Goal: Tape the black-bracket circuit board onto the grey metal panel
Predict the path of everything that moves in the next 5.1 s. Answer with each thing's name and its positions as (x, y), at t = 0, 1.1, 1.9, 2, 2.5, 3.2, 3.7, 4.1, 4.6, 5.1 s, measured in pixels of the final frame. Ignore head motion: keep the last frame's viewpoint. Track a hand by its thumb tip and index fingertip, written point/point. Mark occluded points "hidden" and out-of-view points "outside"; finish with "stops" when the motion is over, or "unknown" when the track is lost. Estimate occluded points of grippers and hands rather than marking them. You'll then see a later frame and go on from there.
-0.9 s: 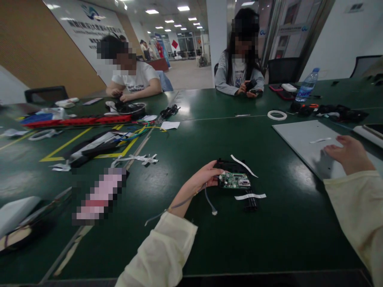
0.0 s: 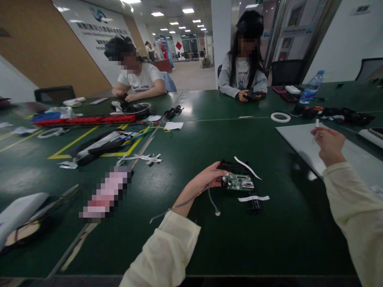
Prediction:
circuit board in black bracket: (238, 181) (237, 172) (239, 181) (238, 180) (233, 172) (230, 168) (229, 165) (229, 166) (230, 169) (238, 174)
grey metal panel: (341, 158) (341, 158) (343, 164) (342, 165) (336, 165) (307, 175) (286, 177) (268, 181) (257, 182) (257, 184)
white tape strip: (317, 124) (211, 181) (210, 179) (209, 179) (204, 174) (200, 171) (198, 169) (197, 170) (200, 170) (212, 177)
white tape strip: (248, 167) (248, 168) (249, 166) (248, 166) (243, 157) (241, 152) (240, 150) (239, 150) (241, 153) (247, 159)
white tape strip: (254, 198) (245, 201) (254, 199) (253, 197) (249, 188) (247, 183) (247, 182) (247, 181) (247, 184) (255, 189)
left hand: (229, 173)/(230, 165) (221, 177)/(223, 163) (229, 175)/(231, 166) (228, 174)/(231, 165) (223, 168)/(226, 160) (219, 164)/(222, 155) stops
right hand: (317, 132)/(315, 129) (213, 184)/(207, 182) (300, 150)/(310, 147) (300, 151)/(310, 150) (292, 158)/(300, 152) (267, 176)/(268, 163) (254, 195)/(250, 174) (248, 218)/(238, 195) (244, 230)/(230, 200) (242, 253)/(231, 245)

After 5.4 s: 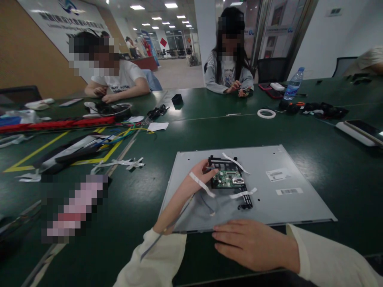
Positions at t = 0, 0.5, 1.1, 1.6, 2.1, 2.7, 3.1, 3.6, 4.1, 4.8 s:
white tape strip: (202, 184) (199, 194) (204, 193) (203, 193) (204, 193) (181, 191) (187, 204) (194, 210) (220, 168) (205, 168)
white tape strip: (244, 194) (245, 194) (251, 192) stops
left hand: (218, 171)/(215, 162) (218, 196)/(218, 159) (224, 192)/(223, 160) (224, 191)/(223, 160) (223, 191)/(220, 159) (211, 169)/(215, 159) (212, 175)/(216, 169) (207, 184)/(206, 171) (209, 216)/(210, 191) (200, 210)/(205, 195)
right hand: (229, 257)/(216, 249) (230, 255)/(215, 249) (235, 259)/(217, 252) (235, 264)/(218, 254) (234, 270)/(217, 256) (230, 260)/(214, 257) (217, 215)/(209, 202) (215, 215)/(216, 218) (228, 181)/(225, 173) (215, 189)/(211, 185)

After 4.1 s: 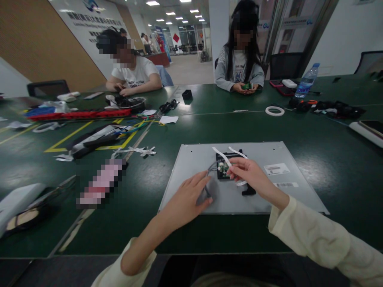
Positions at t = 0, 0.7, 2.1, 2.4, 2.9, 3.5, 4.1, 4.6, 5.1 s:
white tape strip: (223, 156) (206, 156) (200, 163) (200, 162) (198, 152) (201, 161) (203, 162) (212, 160) (212, 160)
left hand: (210, 198)/(212, 177) (203, 192)/(208, 180) (197, 175)/(203, 170) (197, 174)/(204, 168) (196, 175)/(203, 164) (197, 175)/(206, 162) (201, 176)/(211, 166) (205, 180)/(213, 168) (211, 179)/(210, 159)
right hand: (229, 169)/(227, 162) (217, 175)/(214, 171) (212, 176)/(206, 173) (211, 180)/(205, 178) (213, 165)/(205, 160) (209, 179)/(206, 180) (209, 184)/(204, 178) (235, 168)/(232, 167) (251, 158)/(251, 159)

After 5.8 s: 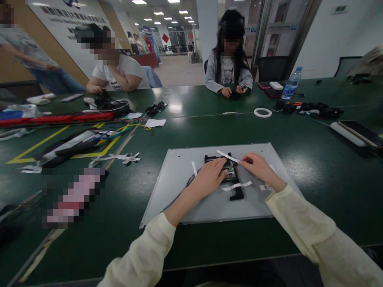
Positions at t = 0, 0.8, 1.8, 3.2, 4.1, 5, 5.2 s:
white tape strip: (229, 157) (228, 153) (225, 166) (229, 159) stops
left hand: (227, 171)/(230, 161) (225, 172)/(229, 161) (219, 160)/(222, 162) (221, 158)/(226, 153) (222, 162)/(228, 157) stops
right hand: (240, 162)/(242, 164) (239, 158)/(241, 161) (235, 169)/(232, 169) (234, 162)/(234, 164) (240, 165)/(239, 159) (240, 169)/(238, 170) (240, 170)/(237, 171)

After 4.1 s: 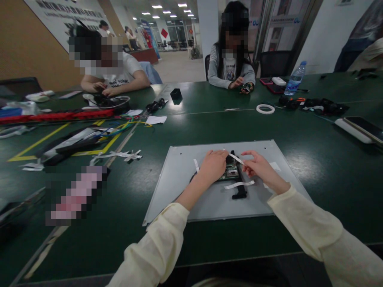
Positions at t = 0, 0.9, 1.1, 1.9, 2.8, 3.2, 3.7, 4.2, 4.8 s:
white tape strip: (239, 184) (239, 184) (239, 184) (239, 184) (235, 177) (241, 173) (239, 170) (239, 165) (240, 166)
left hand: (224, 159)/(230, 154) (224, 160)/(230, 155) (224, 160)/(230, 155) (225, 160)/(230, 154) (224, 153)/(229, 143) (241, 174)/(238, 179) (237, 173)/(234, 183) (234, 169)/(239, 168) (234, 172)/(236, 161)
right hand: (243, 162)/(241, 156) (242, 166)/(241, 167) (243, 167)/(240, 168) (246, 180)/(244, 181) (243, 178)/(242, 177) (244, 174)/(242, 175) (241, 174)/(239, 174) (245, 168)/(242, 168) (245, 170)/(242, 170)

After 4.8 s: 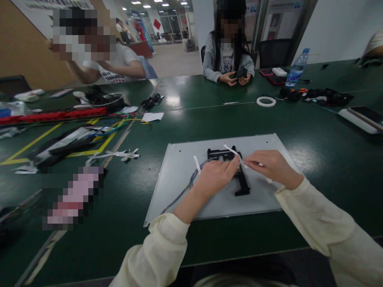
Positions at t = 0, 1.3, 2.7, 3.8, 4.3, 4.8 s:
white tape strip: (242, 162) (243, 161) (242, 179) (244, 180) stops
left hand: (236, 168)/(238, 157) (236, 162)/(235, 168) (233, 183)/(230, 188) (237, 180)/(229, 186) (230, 184)/(227, 188) (229, 186)/(227, 189)
right hand: (247, 166)/(244, 166) (251, 162)/(256, 170) (251, 179)/(258, 185) (248, 177)/(259, 178) (259, 178)/(263, 178) (255, 180)/(258, 185)

